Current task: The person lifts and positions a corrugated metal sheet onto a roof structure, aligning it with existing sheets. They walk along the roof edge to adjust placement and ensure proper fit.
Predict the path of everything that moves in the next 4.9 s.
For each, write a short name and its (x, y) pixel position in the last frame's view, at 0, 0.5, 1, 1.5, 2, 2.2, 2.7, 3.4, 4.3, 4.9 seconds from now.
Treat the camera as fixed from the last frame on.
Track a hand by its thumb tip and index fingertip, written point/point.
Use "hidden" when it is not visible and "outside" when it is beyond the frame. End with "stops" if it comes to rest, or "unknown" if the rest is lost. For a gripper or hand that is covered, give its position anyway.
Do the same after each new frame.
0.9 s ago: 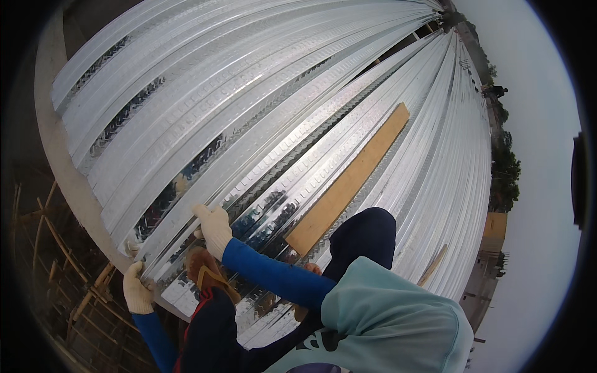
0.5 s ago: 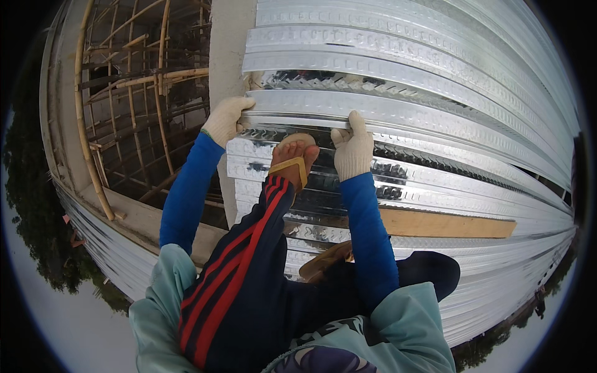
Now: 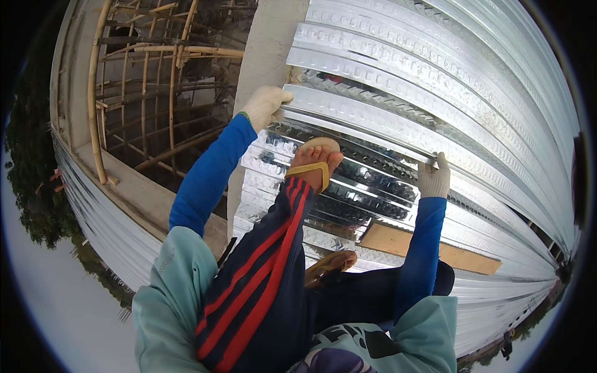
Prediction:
corrugated silver metal sheet: (438, 79) (445, 52) (439, 67) (431, 63) (439, 66) (437, 61) (489, 102) (479, 92) (482, 103) (473, 100)
left hand: (292, 92)/(289, 101) (295, 59)/(288, 69) (287, 79)/(281, 89) (271, 88)/(272, 100) (321, 98)/(331, 110) (314, 94)/(320, 106) (302, 92)/(310, 91) (293, 88)/(304, 90) (286, 79)/(290, 79) (273, 77)/(275, 75)
right hand: (439, 151)/(437, 150) (457, 130)/(449, 127) (443, 142)/(435, 138) (419, 147)/(427, 140) (428, 151)/(438, 142) (434, 141)/(430, 138) (459, 157)/(453, 154) (451, 141)/(441, 144) (447, 139)/(439, 145) (443, 145)/(432, 150)

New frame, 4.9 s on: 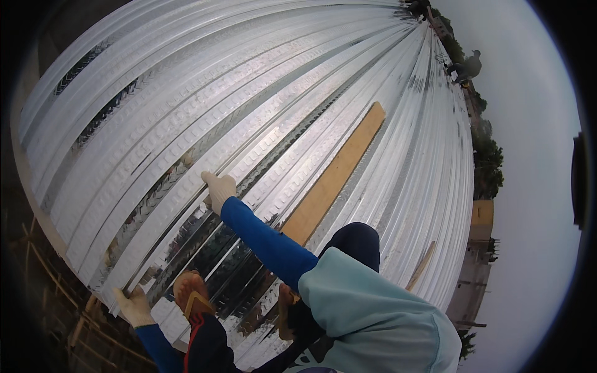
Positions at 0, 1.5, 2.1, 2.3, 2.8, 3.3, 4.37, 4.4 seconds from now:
corrugated silver metal sheet: (187, 114) (141, 157) (148, 147) (143, 143) (136, 146) (133, 144) (140, 139) (139, 138)
left hand: (118, 284)/(119, 279) (103, 294)/(110, 300) (92, 272)/(103, 274) (96, 270)/(108, 275) stops
right hand: (206, 172)/(213, 181) (223, 185)/(216, 166) (231, 182)/(223, 163) (232, 181)/(225, 162) (226, 175)/(220, 162) (226, 175)/(220, 163) (230, 186)/(224, 167) (228, 186)/(223, 168)

